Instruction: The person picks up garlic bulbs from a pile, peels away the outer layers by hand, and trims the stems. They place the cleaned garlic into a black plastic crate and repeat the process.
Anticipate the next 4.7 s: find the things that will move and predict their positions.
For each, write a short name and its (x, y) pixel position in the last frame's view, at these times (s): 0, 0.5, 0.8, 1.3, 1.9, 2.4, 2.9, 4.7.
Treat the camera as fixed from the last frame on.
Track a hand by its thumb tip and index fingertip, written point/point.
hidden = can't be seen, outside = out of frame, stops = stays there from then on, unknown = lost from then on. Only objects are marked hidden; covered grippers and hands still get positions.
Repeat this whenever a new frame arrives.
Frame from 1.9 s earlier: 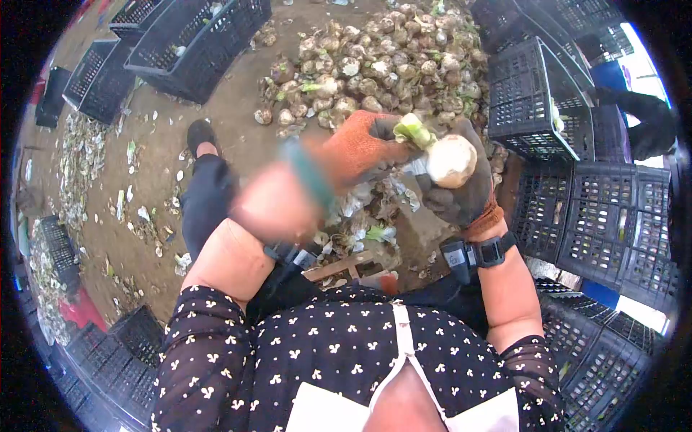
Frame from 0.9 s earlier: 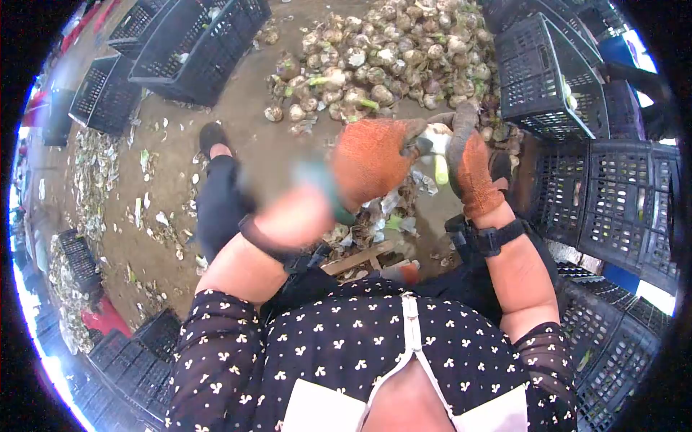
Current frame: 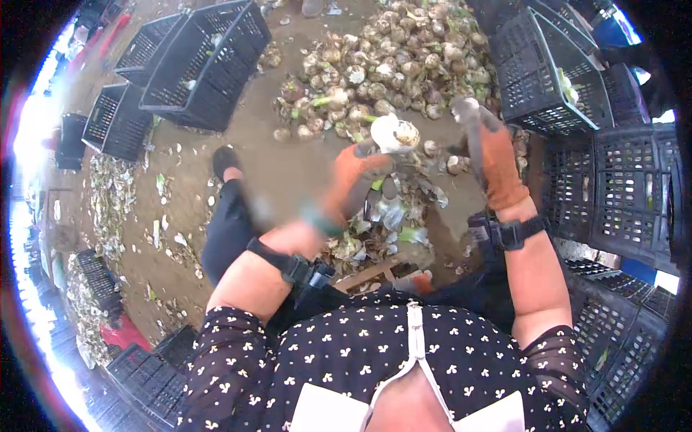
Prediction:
garlic bulb with green stem: (391, 134) (399, 139) (398, 140) outside hidden hidden hidden hidden
garlic bulb with green stem: hidden hidden hidden hidden hidden hidden (428, 115) (382, 129)
small metal knife: hidden hidden hidden (388, 173) (340, 178) (309, 181) (360, 141) hidden
left hand: (390, 161)/(400, 148) (393, 167)/(397, 146) (399, 170)/(403, 164) (393, 168)/(397, 178) (303, 178)/(302, 164) (312, 189)/(317, 178) (362, 158)/(371, 137) (357, 125)/(357, 111)
right hand: (459, 116)/(452, 112) (449, 126)/(456, 119) (431, 156)/(429, 112) (572, 9)/(551, 3) (408, 120)/(407, 111) (395, 133)/(396, 126) (422, 126)/(422, 93) (455, 108)/(429, 124)

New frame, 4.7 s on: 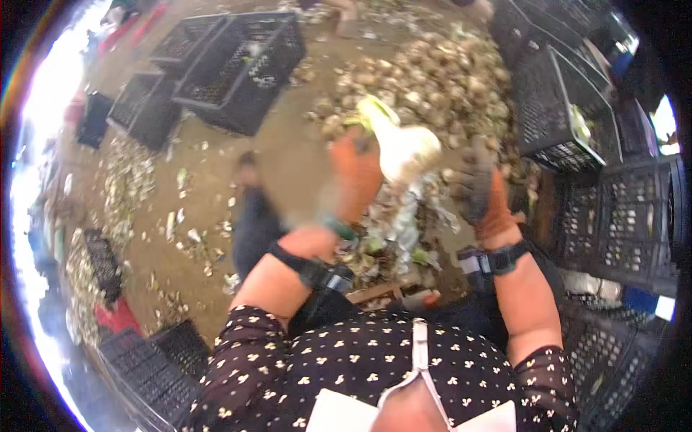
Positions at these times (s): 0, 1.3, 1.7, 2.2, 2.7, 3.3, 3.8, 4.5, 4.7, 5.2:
garlic bulb with green stem: (409, 153) (451, 187) (445, 175) (446, 184) (433, 182) (439, 196) (578, 120) stops
small garlic bulb with stem: hidden hidden hidden hidden hidden hidden hidden (469, 145) (480, 166) (450, 177)
left hand: (394, 146)/(394, 133) (357, 148)/(356, 131) (409, 188)/(407, 165) (418, 199)/(419, 175) (431, 202)/(429, 169) (440, 223)/(430, 173) (393, 226)/(399, 209) (406, 196)/(413, 185) (438, 182)/(442, 169) (442, 187)/(445, 181)
right hand: (479, 140)/(454, 152) (480, 157)/(451, 161) (457, 175)/(445, 166) (449, 189)/(443, 173) (445, 193)/(441, 180) (454, 197)/(450, 170) (466, 164)/(469, 155) (466, 144)/(468, 132) (475, 181)/(485, 140) (456, 199)/(450, 164)

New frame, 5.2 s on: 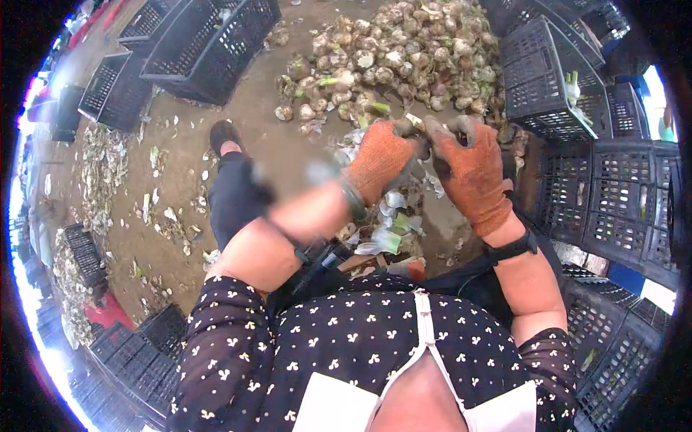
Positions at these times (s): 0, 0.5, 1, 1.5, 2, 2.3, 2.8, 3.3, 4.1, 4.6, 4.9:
small garlic bulb with stem: (436, 136) (450, 137) (453, 151) (449, 151) (432, 136) (430, 131) (425, 141) (426, 142) (413, 151) (394, 132) (177, 21)
left hand: (427, 146)/(430, 141) (430, 138)/(429, 133) (442, 154)/(436, 143) (397, 114)/(408, 122) (400, 146)/(397, 126) (390, 136)/(392, 101) (395, 143)/(400, 120) (398, 148)/(404, 120) (407, 180)/(399, 134) (397, 155)/(403, 133) (267, 90)/(272, 82)
right hand: (443, 160)/(436, 122) (454, 153)/(446, 116) (449, 142)/(441, 125) (456, 110)/(429, 124) (436, 141)/(429, 127) (436, 136)/(434, 120) (430, 144)/(422, 130) (433, 152)/(428, 130) (420, 142)/(423, 133) (465, 115)/(462, 115) (435, 189)/(432, 168)

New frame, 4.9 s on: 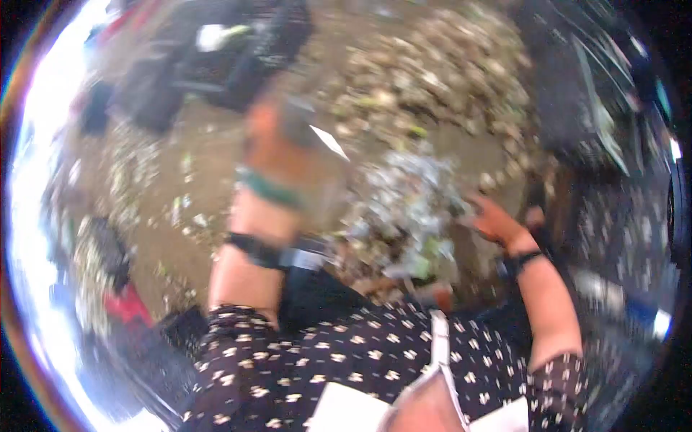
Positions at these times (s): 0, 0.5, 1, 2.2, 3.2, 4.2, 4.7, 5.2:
garlic bulb with green stem: hidden hidden (488, 121) (482, 180) (471, 161) (454, 197) (448, 169) (365, 79)
small metal knife: (328, 141) hidden hidden hidden hidden hidden hidden (384, 161)
left hand: (306, 116)/(312, 107) (400, 168)/(404, 152) (436, 166)/(435, 149) (454, 189)/(455, 155) (437, 170)/(455, 142) (436, 180)/(437, 156) (447, 199)/(456, 160) (379, 105)/(385, 101)
right hand: (466, 217)/(465, 195) (483, 179)/(488, 167) (495, 126)/(487, 109) (490, 187)/(486, 151) (475, 148)/(468, 136) (470, 200)/(452, 185) (491, 157)/(473, 154) (469, 208)/(471, 173)

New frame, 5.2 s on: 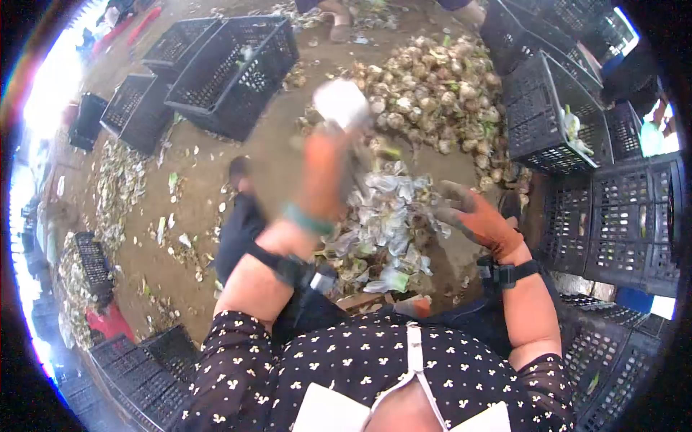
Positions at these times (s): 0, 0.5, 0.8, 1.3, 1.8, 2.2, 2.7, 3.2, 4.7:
garlic bulb with green stem: hidden hidden hidden hidden (443, 145) (450, 189) (440, 181) (448, 165) (432, 213)
small metal knife: (358, 175) (318, 196) (298, 197) (293, 167) (352, 177) (412, 189) hidden hidden hidden
left hand: (352, 125)/(358, 122) (311, 172)/(325, 152) (299, 168)/(303, 156) (301, 169)/(303, 162) (366, 185)/(366, 183) (416, 193)/(428, 179) (417, 191)/(421, 183) (434, 188)/(432, 174) (400, 186)/(403, 162)
right hand: (439, 215)/(441, 186) (419, 169)/(426, 164) (355, 245)/(356, 230) (403, 175)/(405, 167) (440, 140)/(435, 131) (436, 206)/(446, 165) (437, 200)/(429, 168) (440, 207)/(432, 168) (434, 198)/(419, 197)

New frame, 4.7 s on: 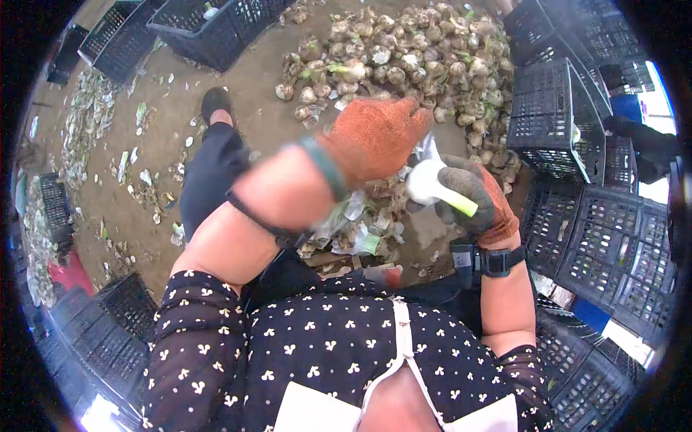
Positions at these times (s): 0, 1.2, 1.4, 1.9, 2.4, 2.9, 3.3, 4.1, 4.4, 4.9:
garlic bulb with green stem: (427, 181) outside (213, 6) stops
large garlic bulb with green stem: (354, 70) (354, 70) (354, 70) (367, 87) (448, 151) (453, 157) (452, 168) (442, 147) (438, 149) (424, 164)
small metal knife: hidden (303, 107) (297, 157) (300, 124) (422, 157) (410, 163) (401, 168) hidden hidden hidden
left hand: (406, 144)/(416, 118) (301, 61)/(311, 59) (296, 119)/(302, 109) (306, 128)/(315, 120) (418, 158)/(427, 133) (427, 152)/(426, 136) (441, 156)/(444, 141) (398, 140)/(393, 127) (417, 149)/(416, 129) (420, 149)/(405, 110)
right hand: (448, 167)/(426, 162) (417, 165)/(419, 152) (380, 96)/(383, 82) (363, 86)/(370, 80) (433, 168)/(454, 118) (441, 172)/(460, 129) (447, 192)/(451, 133) (473, 129)/(439, 131) (440, 153)/(443, 136) (437, 155)/(428, 152)

